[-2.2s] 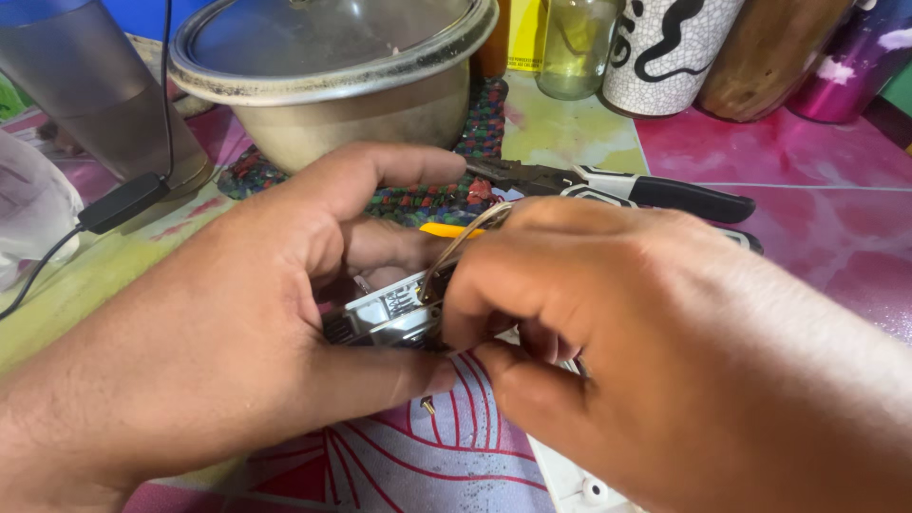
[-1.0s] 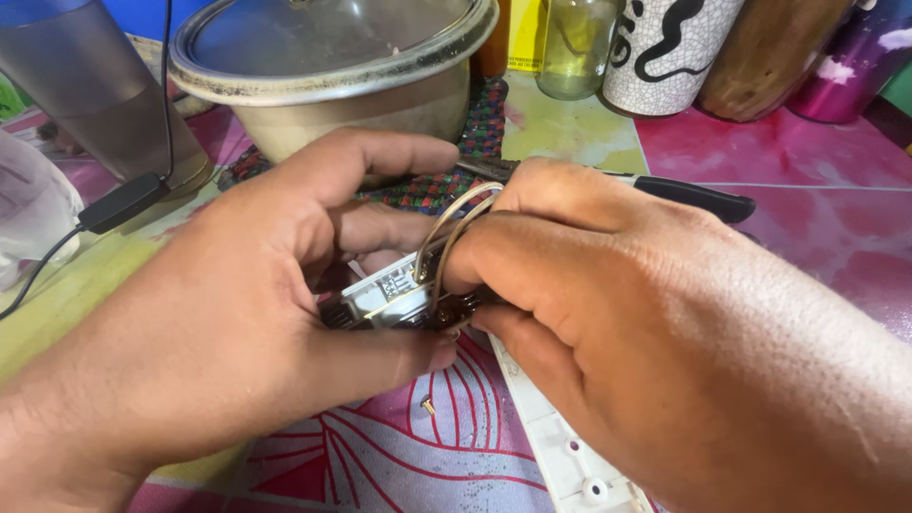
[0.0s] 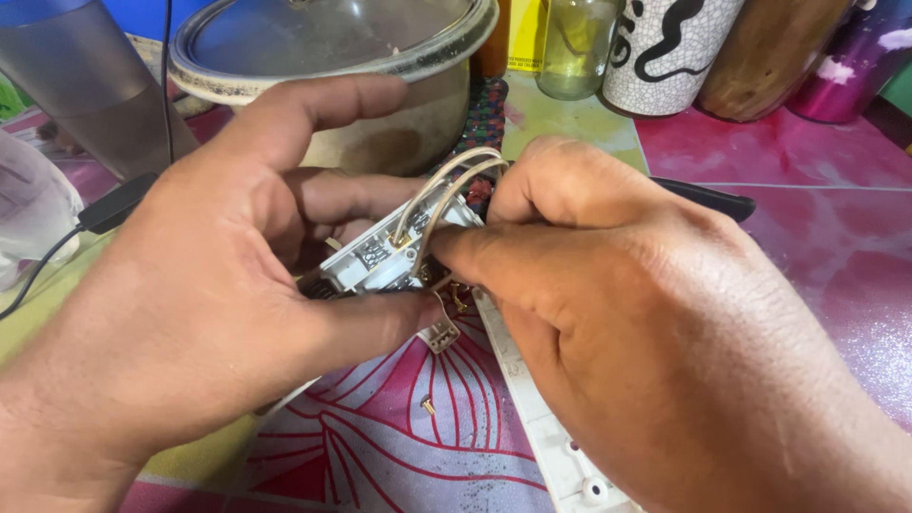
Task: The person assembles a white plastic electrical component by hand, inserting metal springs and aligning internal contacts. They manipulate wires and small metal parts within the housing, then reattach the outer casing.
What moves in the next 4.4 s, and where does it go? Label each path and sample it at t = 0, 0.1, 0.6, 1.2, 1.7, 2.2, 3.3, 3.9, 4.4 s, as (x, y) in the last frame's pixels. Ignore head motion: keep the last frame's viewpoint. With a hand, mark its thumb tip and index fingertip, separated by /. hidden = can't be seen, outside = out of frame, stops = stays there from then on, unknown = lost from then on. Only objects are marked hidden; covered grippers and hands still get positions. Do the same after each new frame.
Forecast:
white plastic socket housing with wires: (392, 259) (394, 259) (390, 249) (403, 232) (396, 227) (392, 230) (389, 249) (396, 251) (405, 257)
small metal coil spring: hidden hidden (449, 231) (469, 225) (485, 220) (468, 230) hidden hidden hidden
left hand: (418, 325)/(420, 102) (419, 328)/(422, 104) (424, 303)/(408, 76) (449, 290)/(403, 50) (440, 290)/(383, 48) (439, 288)/(379, 66) (444, 305)/(422, 94) (449, 320)/(418, 72) (457, 340)/(426, 68)
right hand: (494, 295)/(461, 255) (492, 298)/(458, 263) (494, 274)/(470, 208) (489, 256)/(485, 220) (510, 260)/(485, 195) (494, 268)/(475, 228) (491, 276)/(500, 239) (499, 280)/(504, 245) (505, 291)/(487, 263)

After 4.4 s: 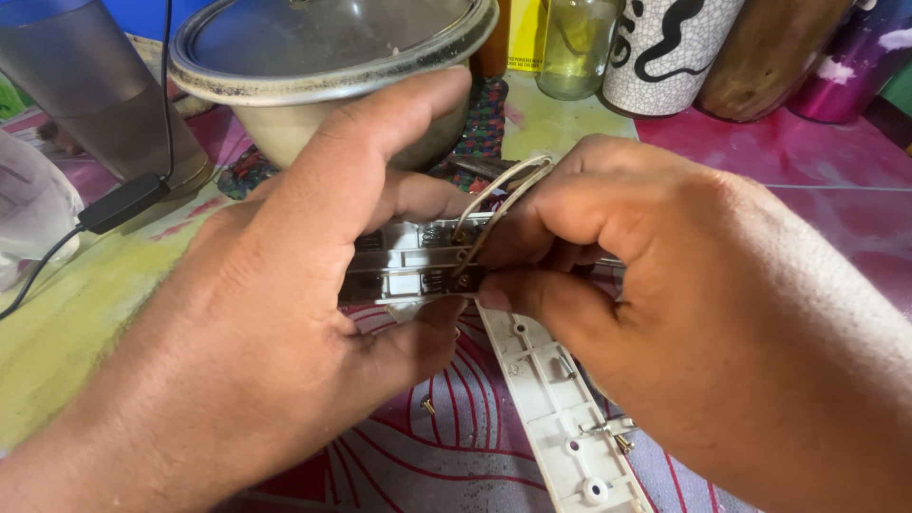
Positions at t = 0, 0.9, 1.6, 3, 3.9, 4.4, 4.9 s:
white plastic socket housing with wires: (413, 259) (402, 254) (381, 235) (390, 240) (392, 240) (392, 238) (392, 225)
left hand: (464, 342)/(437, 73) (458, 334)/(405, 54) (433, 296)/(359, 21) (449, 294)/(361, 32) (450, 298)/(370, 28) (455, 292)/(371, 26) (447, 269)/(354, 15)
right hand: (511, 293)/(493, 266) (510, 297)/(506, 259) (504, 267)/(474, 239) (516, 276)/(504, 231) (530, 257)/(490, 225) (527, 257)/(493, 236) (522, 252)/(493, 223)

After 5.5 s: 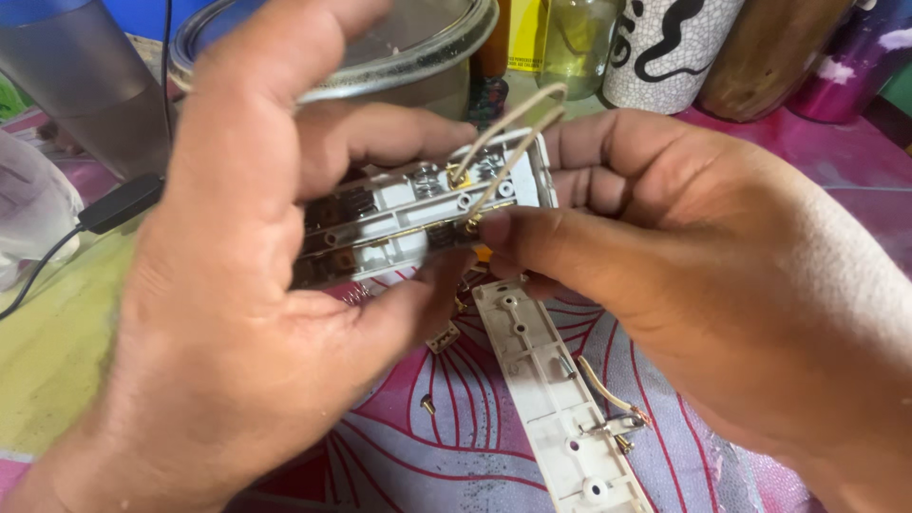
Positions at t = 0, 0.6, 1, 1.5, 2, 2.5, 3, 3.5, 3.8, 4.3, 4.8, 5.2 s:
white plastic socket housing with wires: (413, 214) (421, 218) (420, 210) (425, 207) (422, 198) (455, 207) (471, 210) (442, 207) (435, 209) (435, 215) (440, 214) (432, 215)
small metal coil spring: hidden hidden hidden hidden (506, 198) (522, 216) (519, 212) (516, 207) (507, 200) (513, 193) (518, 190) hidden
left hand: (464, 258)/outside (480, 291)/outside (478, 260)/outside (480, 259)/outside (475, 253)/outside (496, 252)/outside (448, 219)/outside (507, 253)/outside (493, 246)/outside (509, 251)/outside (507, 248)/outside (491, 264)/outside
right hand: (519, 222)/(488, 181) (542, 199)/(495, 181) (545, 203)/(493, 188) (542, 194)/(484, 179) (552, 195)/(486, 168) (540, 212)/(496, 216) (543, 210)/(508, 214) (546, 209)/(490, 204) (540, 206)/(484, 219) (531, 203)/(486, 216) (540, 205)/(499, 218) (528, 213)/(499, 225)

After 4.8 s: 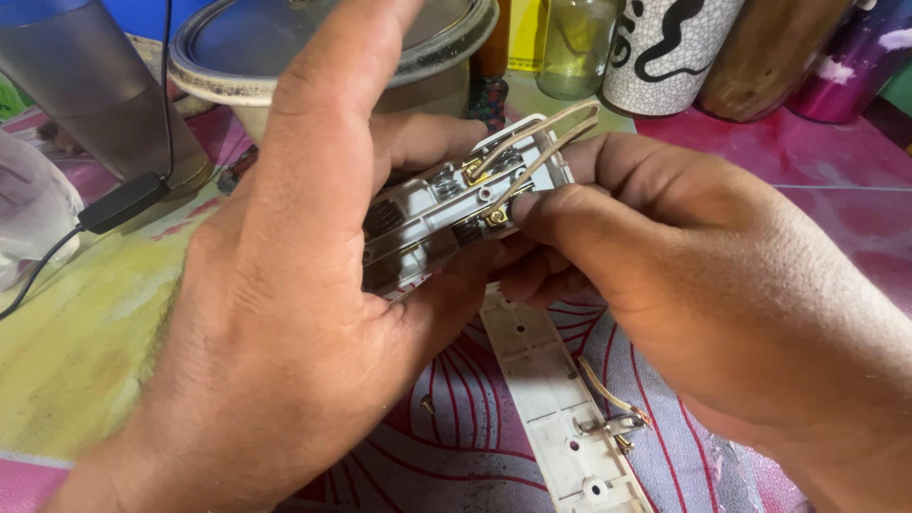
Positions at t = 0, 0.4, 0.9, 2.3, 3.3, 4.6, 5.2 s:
white plastic socket housing with wires: (442, 214) (433, 215) (441, 226) (442, 198) (440, 198) (480, 205) (476, 207)
small metal coil spring: (520, 191) hidden hidden hidden hidden (572, 175) (566, 178)
left hand: (509, 248)/outside (492, 265)/outside (479, 277)/(462, 118) (377, 100)/(439, 153) (381, 131)/(421, 177) (396, 315)/(339, 283) (367, 308)/(357, 292)
right hand: (542, 206)/(500, 218) (529, 213)/(500, 225) (538, 223)/(500, 231) (554, 210)/(510, 228) (547, 204)/(511, 220) (627, 115)/(546, 167) (623, 120)/(543, 173)

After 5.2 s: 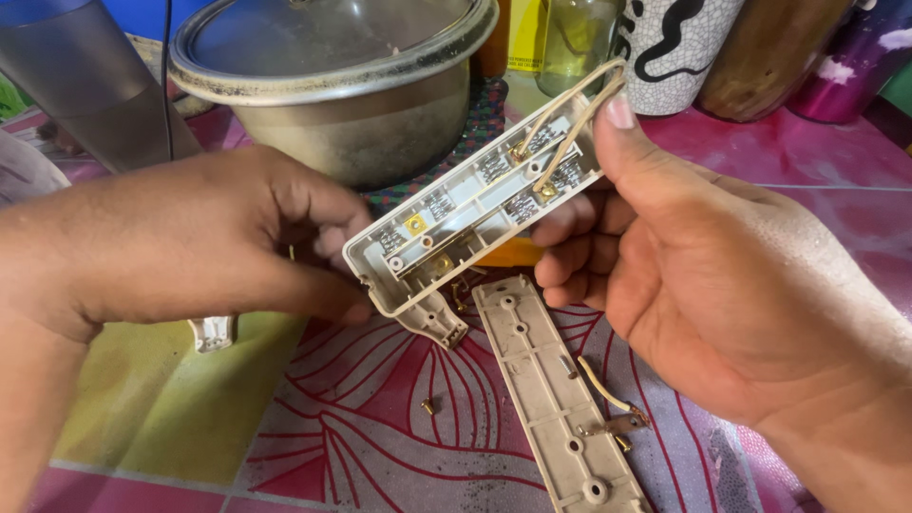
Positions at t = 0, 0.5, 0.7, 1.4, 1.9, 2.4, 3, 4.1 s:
white plastic socket housing with wires: (475, 205) (470, 218) (477, 226) (445, 229) (424, 273) (465, 215) (478, 151) (474, 171)
small metal coil spring: hidden (428, 159) (427, 164) hidden hidden (516, 155) (547, 150) (521, 173)
left hand: (366, 307)/(357, 290) (415, 180)/(447, 167) (430, 182)/(446, 184) (448, 179)/(450, 182) (487, 199)/(479, 212) (456, 292)/(523, 166) (429, 191)/(435, 83) (432, 216)/(443, 93)
right hand: (622, 116)/(542, 171) (612, 120)/(533, 188) (628, 117)/(544, 168) (537, 189)/(593, 147) (484, 240)/(490, 191) (536, 181)/(562, 160) (550, 164)/(570, 146) (533, 190)/(527, 155)

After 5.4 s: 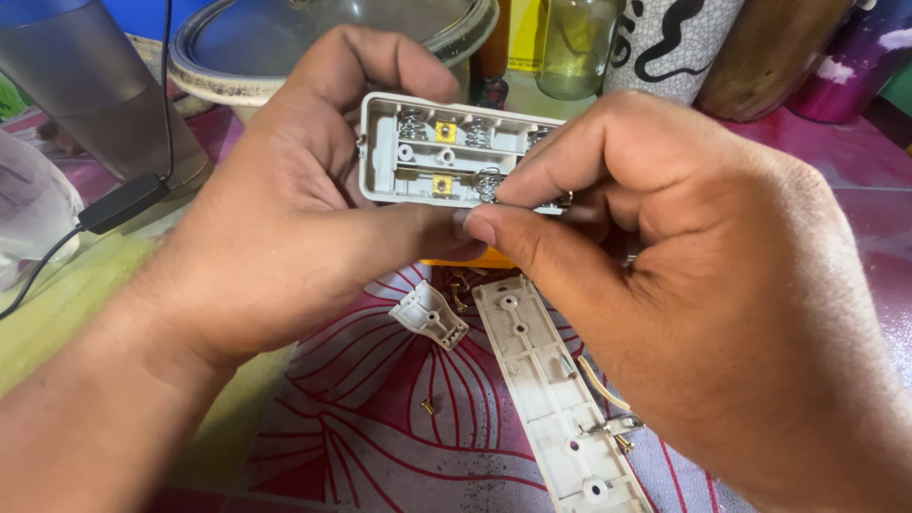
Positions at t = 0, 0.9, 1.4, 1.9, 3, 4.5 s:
white plastic socket housing with wires: (477, 157) (477, 156) (483, 158) (488, 154) (492, 167) (491, 171)
small metal coil spring: (489, 185) (484, 188) (493, 190) (500, 181) (542, 195) (501, 201)
left hand: (468, 223)/(440, 99) (466, 217)/(446, 85) (462, 213)/(452, 87) (493, 220)/(468, 93) (488, 235)/(465, 114) (500, 237)/(476, 118)
right hand: (501, 216)/(526, 216) (523, 222)/(529, 203) (516, 229)/(513, 152) (521, 211)/(523, 169) (526, 212)/(559, 178) (531, 209)/(524, 191)

